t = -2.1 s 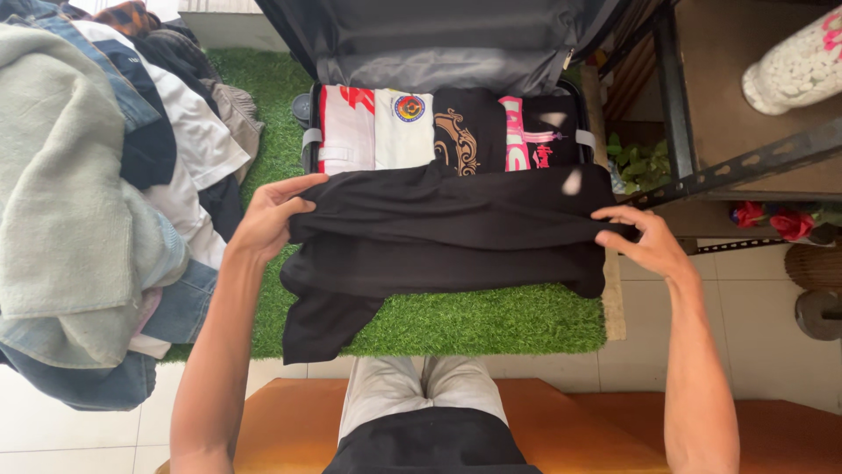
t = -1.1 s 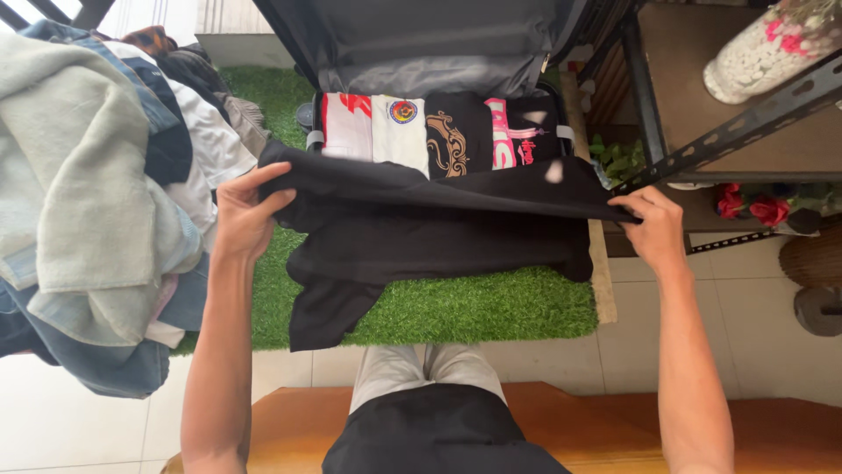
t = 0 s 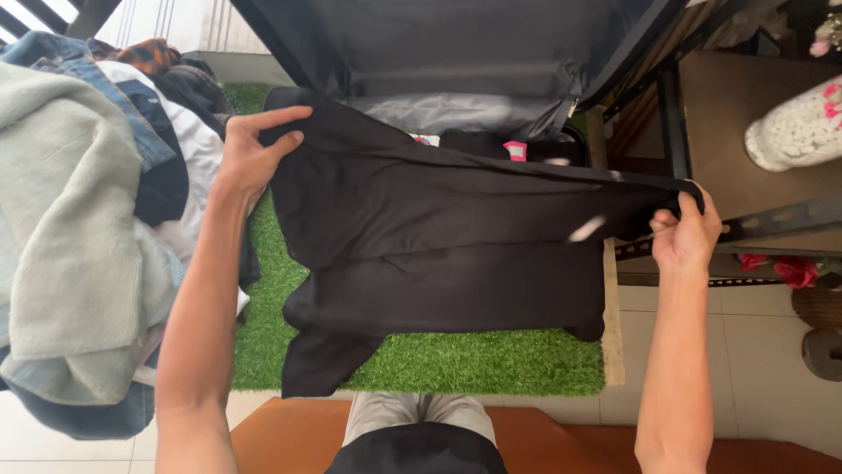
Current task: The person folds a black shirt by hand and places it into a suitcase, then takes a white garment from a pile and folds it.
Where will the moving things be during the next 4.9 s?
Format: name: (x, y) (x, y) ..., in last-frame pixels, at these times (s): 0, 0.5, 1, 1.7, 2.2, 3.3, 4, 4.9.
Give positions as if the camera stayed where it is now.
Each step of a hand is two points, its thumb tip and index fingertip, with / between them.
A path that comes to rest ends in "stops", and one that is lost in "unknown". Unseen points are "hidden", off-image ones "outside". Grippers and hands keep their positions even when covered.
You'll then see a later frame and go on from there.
black T-shirt: (441, 250) (449, 244) (450, 221) (452, 202) (448, 209) (454, 231) (446, 284) (448, 288)
left hand: (301, 137)/(304, 109) (331, 116)/(335, 96) (329, 69)/(344, 29) (340, 55)/(358, 10) (296, 218)/(307, 211) (316, 352)/(311, 343) (276, 402)/(272, 382) (261, 420)/(274, 396)
right hand: (685, 190)/(684, 182) (652, 164)/(651, 158) (667, 126)/(668, 135) (627, 125)/(657, 104) (613, 246)/(600, 241) (619, 339)/(610, 323) (647, 367)/(640, 351) (652, 377)/(647, 377)

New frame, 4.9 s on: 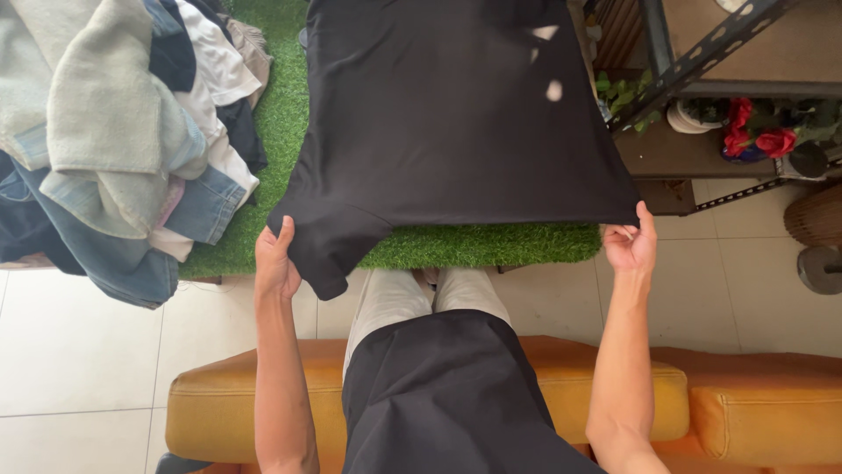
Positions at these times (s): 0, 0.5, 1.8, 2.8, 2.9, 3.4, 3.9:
black T-shirt: (450, 112) (447, 106) (446, 71) (453, 70) (456, 69) (461, 59) (459, 62)
left hand: (287, 219)/(297, 209) (277, 206)/(292, 196) (284, 84)/(288, 85) (540, 110)/(541, 97) (566, 111)/(568, 91) (598, 123)/(586, 81) (631, 104)/(621, 64)
right hand: (642, 203)/(637, 207) (658, 192)/(651, 202) (630, 110)/(619, 116) (619, 154)/(607, 152) (629, 147)/(618, 139) (658, 130)/(647, 109) (650, 123)/(639, 92)

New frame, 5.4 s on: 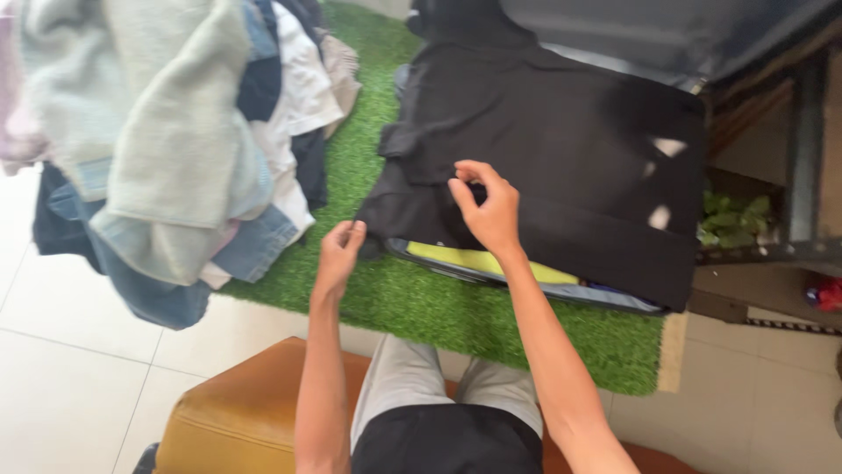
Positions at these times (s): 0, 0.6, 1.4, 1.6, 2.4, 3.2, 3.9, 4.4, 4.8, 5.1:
black T-shirt: (539, 171) (517, 164) (536, 162) (534, 161) (542, 167) (549, 178) (545, 169) (543, 196) (536, 197) (530, 191)
left hand: (359, 225)/(364, 230) (356, 214)/(348, 200) (362, 218)/(365, 204) (358, 215)/(358, 202) (355, 222)/(351, 201) (372, 200)/(370, 194) (354, 217)/(343, 189) (335, 235)/(334, 212) (347, 249)/(341, 223) (353, 251)/(338, 215)
right hand: (457, 183)/(464, 167) (414, 129)/(415, 119) (462, 134)/(490, 89) (484, 124)/(498, 85) (435, 75)/(441, 68) (731, 234)/(734, 237) (714, 302)/(708, 304) (738, 326)/(750, 345) (722, 330)/(702, 317) (702, 309)/(699, 300)

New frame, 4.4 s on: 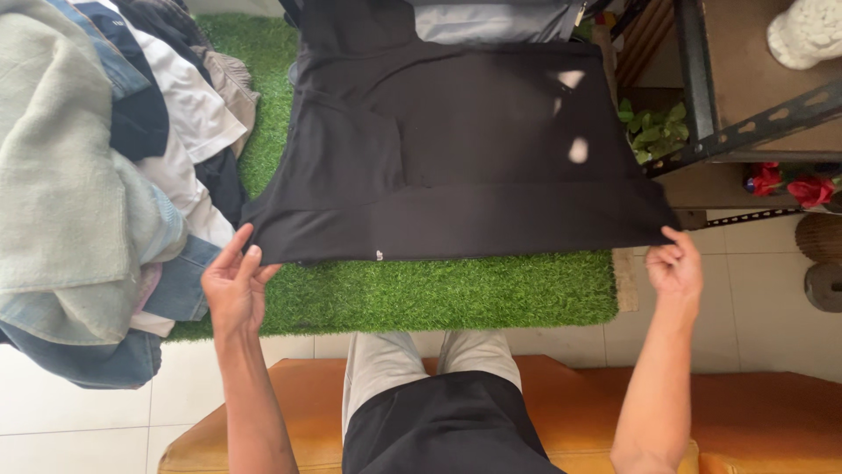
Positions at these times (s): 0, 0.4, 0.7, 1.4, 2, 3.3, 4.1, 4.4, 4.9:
black T-shirt: (454, 154) (450, 157) (447, 152) (430, 165) (446, 163) (445, 158) (458, 157) (461, 156) (455, 164)
left hand: (257, 248)/(251, 225) (279, 258)/(267, 235) (283, 259)/(259, 228) (282, 267)/(252, 235) (260, 260)/(260, 234) (289, 270)/(268, 234) (301, 253)/(280, 245) (279, 245)/(268, 225) (288, 258)/(272, 239)
right hand: (669, 226)/(684, 240) (655, 234)/(637, 227) (635, 220)/(632, 212) (633, 226)/(641, 220) (336, 132)/(342, 103) (548, 152)/(555, 141) (640, 223)/(623, 221) (669, 228)/(698, 221) (648, 230)/(650, 223)

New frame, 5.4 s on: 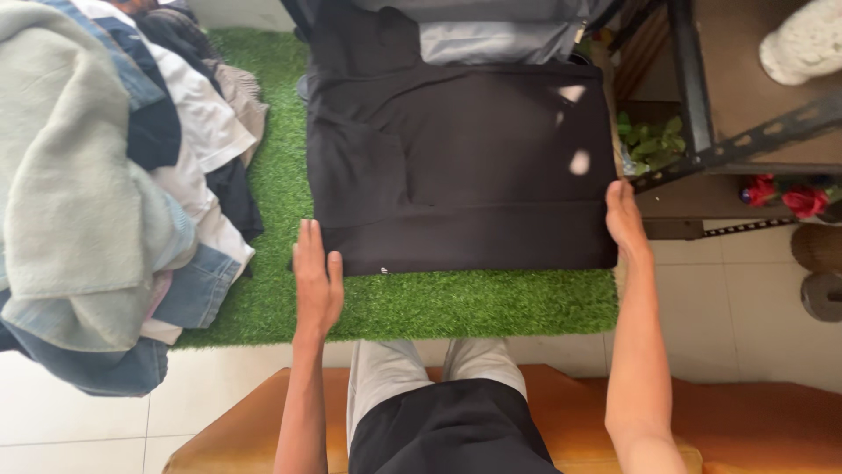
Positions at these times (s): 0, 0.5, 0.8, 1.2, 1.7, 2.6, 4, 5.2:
left hand: (329, 253)/(308, 223) (323, 127)/(305, 107) (322, 117)/(309, 102) (306, 134)/(304, 125) (312, 237)/(315, 220) (315, 228)/(297, 185) (369, 223)/(338, 186) (350, 41)/(355, 13)
right hand: (613, 183)/(621, 179) (411, 141)/(419, 118) (396, 139)/(407, 128) (402, 155)/(401, 148) (400, 247)/(399, 230) (400, 222)/(404, 192) (441, 214)/(461, 173) (587, 82)/(596, 65)

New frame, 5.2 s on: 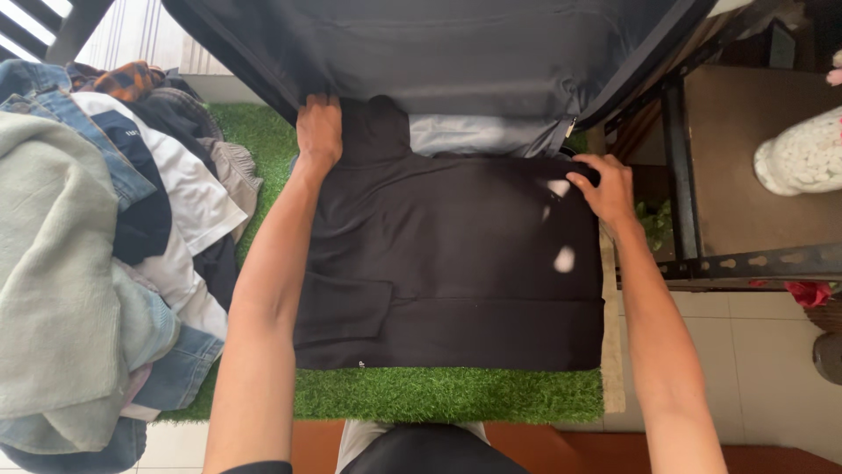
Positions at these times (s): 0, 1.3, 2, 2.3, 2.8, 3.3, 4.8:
black T-shirt: (447, 261) (440, 241) (442, 273) (436, 280) (438, 282) (433, 270) (433, 273)
left hand: (329, 128)/(334, 101) (292, 72)/(294, 63) (256, 213)/(258, 200) (269, 278)/(272, 263) (281, 294)/(281, 278) (427, 277)/(440, 255) (496, 272)/(481, 227)
right hand: (569, 176)/(578, 158) (611, 161)/(631, 163) (624, 242)/(641, 246) (599, 267)/(615, 268) (609, 277)/(614, 270) (612, 218)/(601, 207) (599, 223)/(614, 215)

